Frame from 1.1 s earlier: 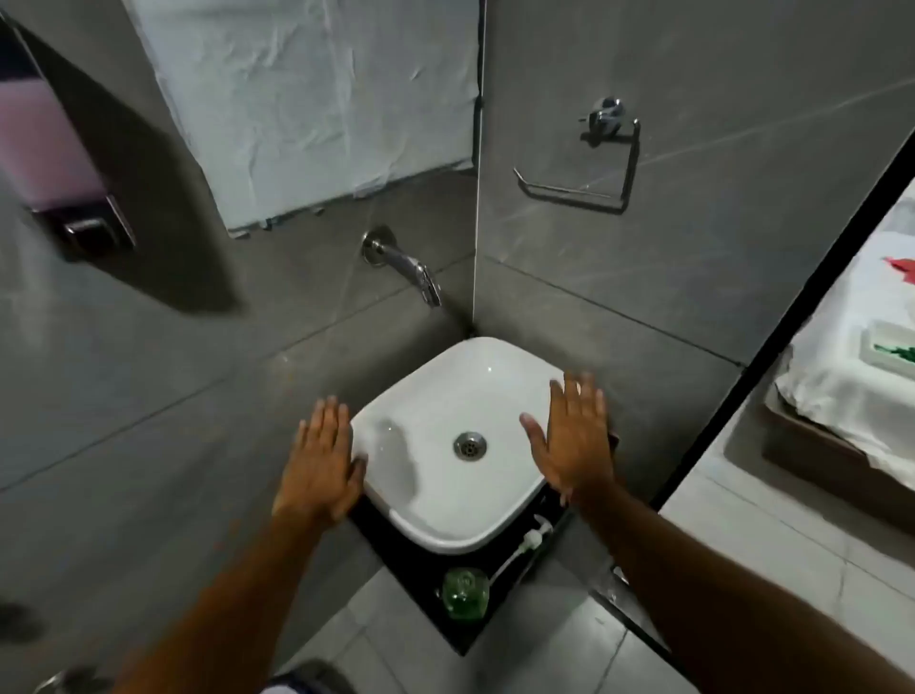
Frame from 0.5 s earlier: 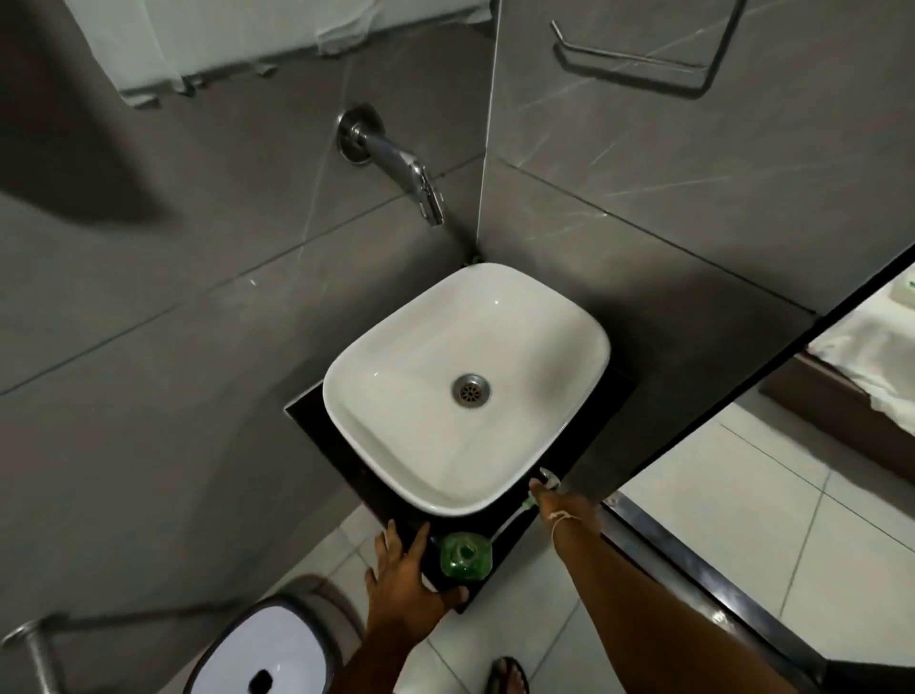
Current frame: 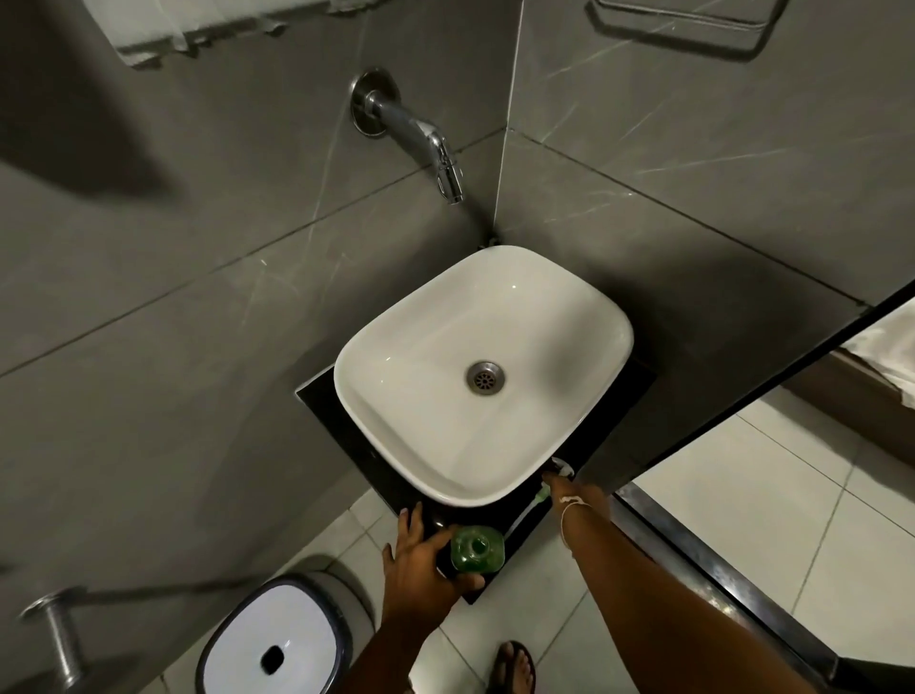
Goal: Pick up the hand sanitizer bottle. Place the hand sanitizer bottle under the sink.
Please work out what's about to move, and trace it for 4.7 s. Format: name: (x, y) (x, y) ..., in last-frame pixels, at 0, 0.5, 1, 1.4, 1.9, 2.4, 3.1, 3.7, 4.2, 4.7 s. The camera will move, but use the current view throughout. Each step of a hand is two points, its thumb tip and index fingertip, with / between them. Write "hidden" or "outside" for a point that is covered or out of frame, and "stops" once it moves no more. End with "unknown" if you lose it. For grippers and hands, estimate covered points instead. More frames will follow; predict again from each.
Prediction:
white pump dispenser top with tube: (550, 484) (533, 507) (479, 542) (480, 542) (482, 546) (478, 548) (478, 542) (482, 545) (480, 545) (476, 552)
left hand: (485, 583)/(468, 528) (482, 582)/(462, 525) (480, 576)/(460, 520) (476, 576)/(459, 522) (470, 575)/(457, 527) (468, 572)/(457, 527) (467, 572)/(457, 527) (468, 571)/(456, 525) (472, 567)/(454, 522) (483, 572)/(458, 519)
right hand: (544, 476)/(552, 492) (523, 512)/(540, 523) (470, 557)/(488, 542) (465, 560)/(486, 546) (450, 551)/(488, 550) (447, 552)/(486, 543) (447, 553)/(481, 544) (447, 558)/(475, 530) (455, 562)/(480, 536) (487, 541)/(472, 520)

